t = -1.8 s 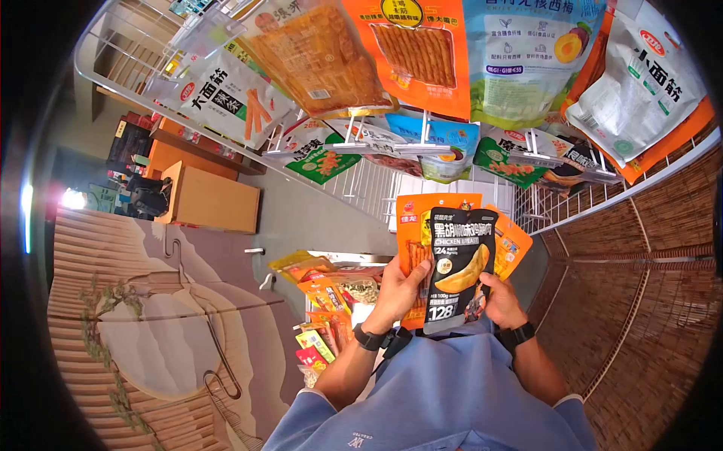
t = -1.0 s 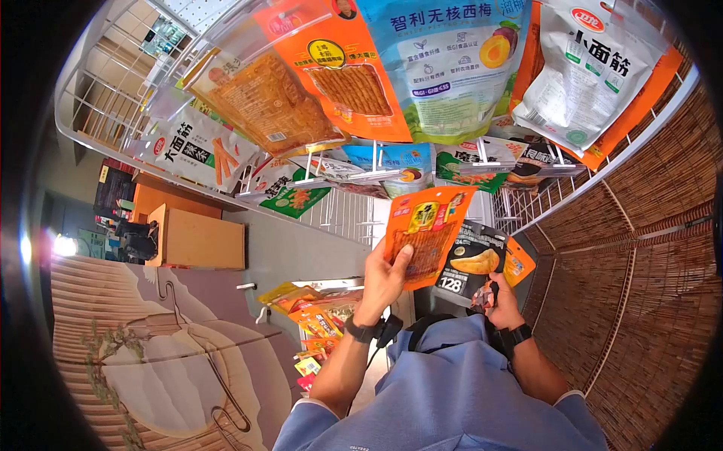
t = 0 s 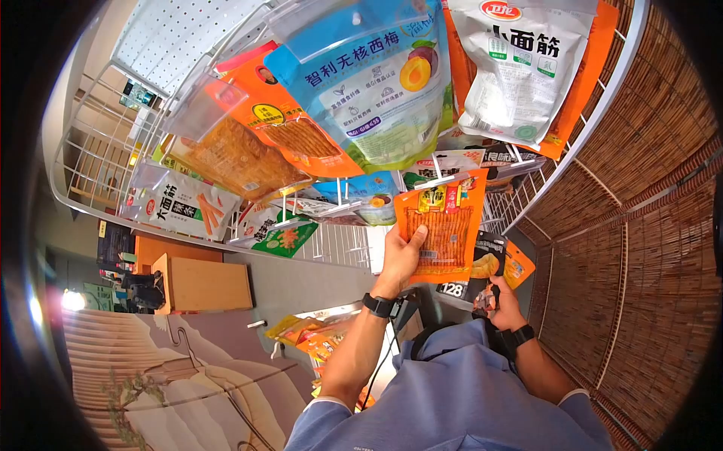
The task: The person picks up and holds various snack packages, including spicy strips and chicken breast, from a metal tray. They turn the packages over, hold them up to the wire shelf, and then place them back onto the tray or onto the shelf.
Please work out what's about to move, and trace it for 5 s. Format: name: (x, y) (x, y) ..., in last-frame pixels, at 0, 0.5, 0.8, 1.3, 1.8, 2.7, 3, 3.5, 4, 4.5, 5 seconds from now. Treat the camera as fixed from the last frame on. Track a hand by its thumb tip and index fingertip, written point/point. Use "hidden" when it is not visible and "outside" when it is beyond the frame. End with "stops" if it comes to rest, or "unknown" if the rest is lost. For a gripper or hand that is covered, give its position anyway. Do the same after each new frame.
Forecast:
orange spicy strip packet: (443, 228) (441, 225) (439, 225) (439, 231) (438, 218) (437, 184) stops
black chicken breast pouch: (480, 266) (478, 267) (478, 268) (480, 268) (474, 269) (466, 269) (451, 276) (412, 286) (411, 292) (408, 291) (390, 269)
yellow-orange snack pouch: (516, 265) (513, 264) (513, 265) (514, 264) (511, 263) (513, 255) (501, 253) (492, 224) (496, 192) (494, 195) (503, 173)
left hand: (424, 226)/(425, 218) (422, 232)/(422, 222) (422, 235)/(421, 222) (420, 240)/(420, 227) (422, 223)/(423, 215) (450, 261)/(438, 250) (450, 281)/(447, 270) (411, 290)/(408, 280) (411, 298)/(407, 288) (409, 296)/(406, 288) (387, 275)/(387, 268)
right hand: (491, 278)/(487, 278) (487, 277)/(483, 276) (487, 278)/(481, 277) (488, 277)/(483, 277) (486, 278)/(481, 277) (490, 278)/(484, 281) (482, 278)/(473, 276) (495, 237)/(489, 224) (503, 202)/(497, 188) (507, 203)/(496, 191) (490, 249)/(488, 250)

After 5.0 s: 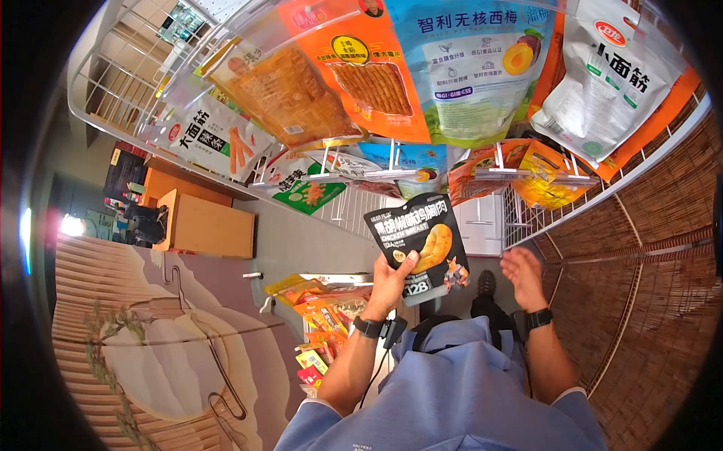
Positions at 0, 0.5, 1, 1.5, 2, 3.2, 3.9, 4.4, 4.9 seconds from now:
black chicken breast pouch: (418, 248) (414, 223) (404, 211) (407, 206) (402, 183) (415, 175) stops
left hand: (414, 254)/(414, 246) (406, 226)/(410, 222) (396, 216)/(398, 210) (399, 208)/(402, 202) (393, 186)/(392, 184) (388, 334)/(387, 333) (359, 383)/(359, 390) (329, 388)/(313, 400) (339, 375)/(309, 381)
right hand: (515, 252)/(512, 252) (504, 272)/(501, 273) (499, 273)/(496, 274) (498, 273)/(496, 274) (497, 274)/(496, 275) (464, 272)/(464, 272) (443, 277)/(446, 277) (428, 288)/(432, 286) (433, 287)/(437, 285)

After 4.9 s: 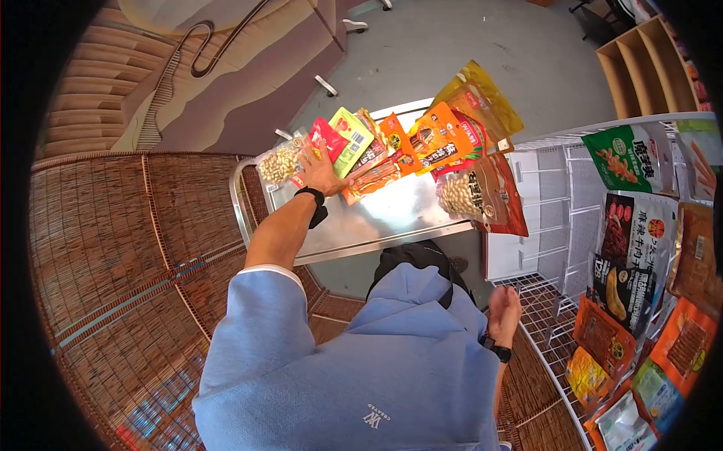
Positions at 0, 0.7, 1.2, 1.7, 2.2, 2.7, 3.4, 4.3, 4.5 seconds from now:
clear bag of peanuts: (280, 163) (286, 169) (285, 181) (340, 212) (428, 259) (529, 313) (574, 298) (629, 272) (629, 268)
light green passion fruit pouch: (352, 138) (352, 138) (341, 138) (346, 172) (434, 206) (508, 247) (512, 249) (507, 268) (508, 268)
red snack bag with yellow sticks picture: (325, 141) (328, 144) (321, 143) (373, 193) (458, 280) (506, 319) (504, 310) (498, 327) (500, 327)
red and white konjac snack packet: (371, 147) (371, 147) (359, 156) (365, 146) (379, 165) (402, 196) stops
left hand: (351, 184)/(318, 144) (344, 180)/(324, 146) (326, 173)/(319, 155) (337, 209)/(333, 190) (438, 266)/(438, 232) (498, 299)/(505, 264) (504, 293)/(511, 256) (499, 312)/(506, 275) (500, 313)/(506, 275)
right hand: (513, 289)/(509, 286) (510, 292)/(506, 289) (509, 294)/(505, 291) (515, 285)/(511, 282) (525, 281)/(516, 275) (536, 316)/(536, 287) (564, 330)/(565, 317) (614, 294)/(615, 299) (613, 291)/(612, 298)

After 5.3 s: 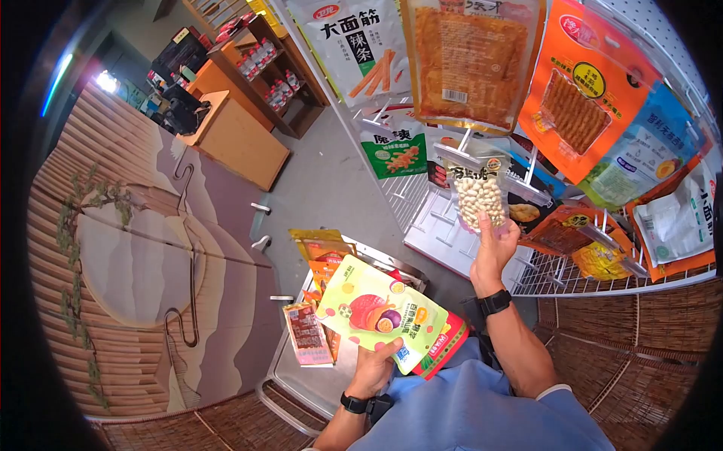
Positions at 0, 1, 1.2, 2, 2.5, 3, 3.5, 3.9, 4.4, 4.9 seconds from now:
clear bag of peanuts: (476, 187) (462, 171) stops
light green passion fruit pouch: (381, 312) (436, 271) (436, 264) (427, 277) (448, 311) (437, 328) (434, 288) (421, 295) (444, 240) (404, 173)
red snack bag with yellow sticks picture: (444, 345) (429, 338) (428, 330) (376, 318) (394, 328) (394, 304) (381, 265) (366, 270) (362, 288) (370, 305)
left hand: (401, 341)/(392, 317) (403, 326)/(400, 307) (396, 320)/(397, 304) (386, 309)/(377, 297) (404, 330)/(400, 312) (406, 318)/(405, 296) (427, 318)/(414, 287) (411, 305)/(403, 292) (364, 299)/(367, 290) (368, 316)/(371, 305)
right hand: (483, 215)/(500, 218) (465, 261)/(463, 246) (470, 263)/(469, 248) (459, 307)/(456, 280) (510, 274)/(485, 263) (465, 335)/(447, 310) (459, 305)/(447, 289) (444, 317)/(436, 300) (456, 262)/(454, 247) (414, 199)/(416, 187)

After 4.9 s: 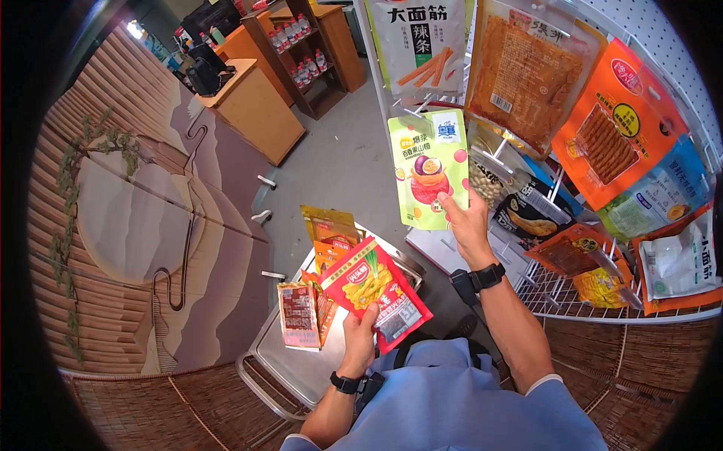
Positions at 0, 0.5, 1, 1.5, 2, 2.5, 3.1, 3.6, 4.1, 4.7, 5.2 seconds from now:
light green passion fruit pouch: (430, 169) (438, 163) (429, 172) (434, 163) (428, 141) stops
red snack bag with yellow sticks picture: (376, 294) (376, 295) (379, 294) (383, 292) (391, 294) (462, 260) (574, 271) (579, 274) (574, 270) (566, 253) (577, 255)
right hand: (440, 196)/(443, 185) (449, 183)/(452, 174) (443, 195)/(447, 188) (446, 187)/(449, 180) (422, 253)/(416, 252) (476, 260)/(475, 250) (580, 284)/(584, 276) (588, 287)/(591, 283) (583, 281)/(585, 275) (575, 270)/(576, 269) (499, 318)/(498, 318)

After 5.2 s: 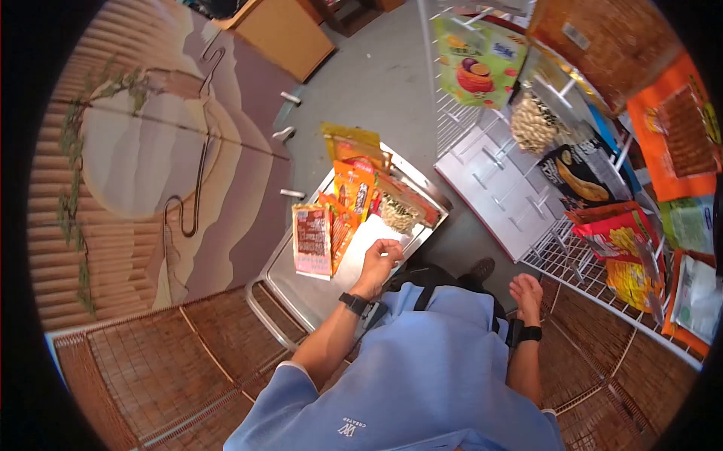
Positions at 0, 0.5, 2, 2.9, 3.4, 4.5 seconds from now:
red and white konjac snack packet: (312, 240) (310, 235) (315, 247) (328, 229) (353, 231) (352, 215)
small orange snack packet: (341, 231) (341, 231) (335, 235) (347, 249) (344, 256) (346, 240)
left hand: (399, 249)/(397, 245) (325, 245)/(304, 248) (293, 247)/(289, 241) (314, 224)/(314, 221) (339, 218)/(336, 215) (339, 193)/(335, 195)
right hand: (522, 276)/(521, 275) (517, 333)/(514, 337) (511, 303)/(512, 304) (508, 317)/(508, 317) (502, 328)/(502, 327) (500, 322)/(500, 323)

